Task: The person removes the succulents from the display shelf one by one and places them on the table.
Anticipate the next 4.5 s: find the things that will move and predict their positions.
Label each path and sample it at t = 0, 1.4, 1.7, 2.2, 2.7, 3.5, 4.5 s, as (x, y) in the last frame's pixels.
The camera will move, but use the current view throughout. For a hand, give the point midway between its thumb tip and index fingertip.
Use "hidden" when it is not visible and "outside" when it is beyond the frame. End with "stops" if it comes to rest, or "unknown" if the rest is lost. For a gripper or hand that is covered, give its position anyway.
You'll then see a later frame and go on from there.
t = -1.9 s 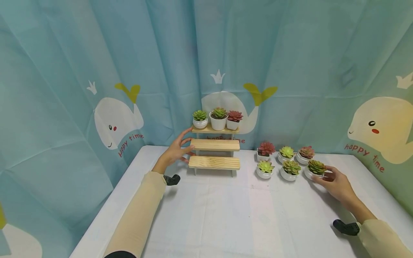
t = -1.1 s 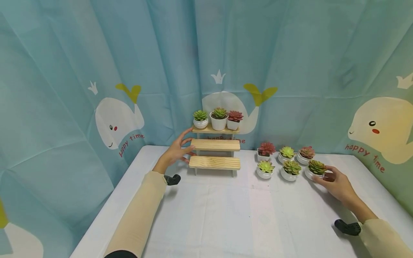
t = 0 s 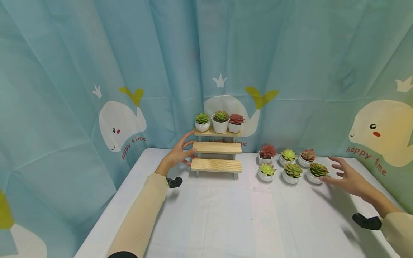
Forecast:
right hand: (326, 168) (299, 136) (287, 132) (266, 126) (252, 125) (240, 123) (237, 122)

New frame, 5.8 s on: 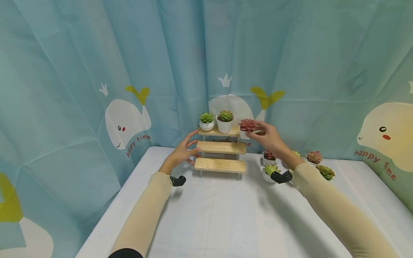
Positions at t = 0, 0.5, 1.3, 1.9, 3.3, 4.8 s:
red succulent in square white pot: (247, 129) (256, 138) (275, 157) (280, 177) (276, 190) (275, 191)
right hand: (248, 127) (257, 137) (278, 157) (282, 176) (277, 191) (285, 185)

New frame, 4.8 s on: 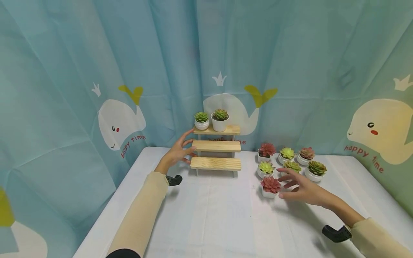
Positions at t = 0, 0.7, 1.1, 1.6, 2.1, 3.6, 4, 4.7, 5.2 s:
right hand: (279, 181) (275, 165) (266, 151) (249, 136) (236, 125) (222, 116) stops

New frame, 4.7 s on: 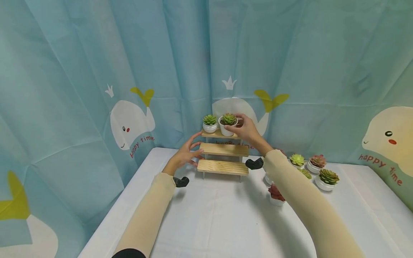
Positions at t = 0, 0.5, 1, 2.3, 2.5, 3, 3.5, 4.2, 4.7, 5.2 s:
green succulent in large tapered white pot: (228, 125) (230, 125) (237, 133) (283, 162) (293, 167) (307, 179) (312, 190) (311, 197) stops
right hand: (229, 120) (231, 121) (237, 129) (285, 161) (296, 165) (310, 176) (314, 187) (314, 194) stops

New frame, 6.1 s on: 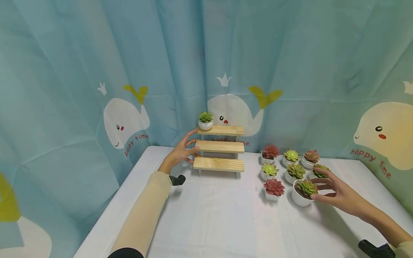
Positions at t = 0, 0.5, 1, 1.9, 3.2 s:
right hand: (314, 181) (312, 170) (304, 153) (270, 127) (219, 117)

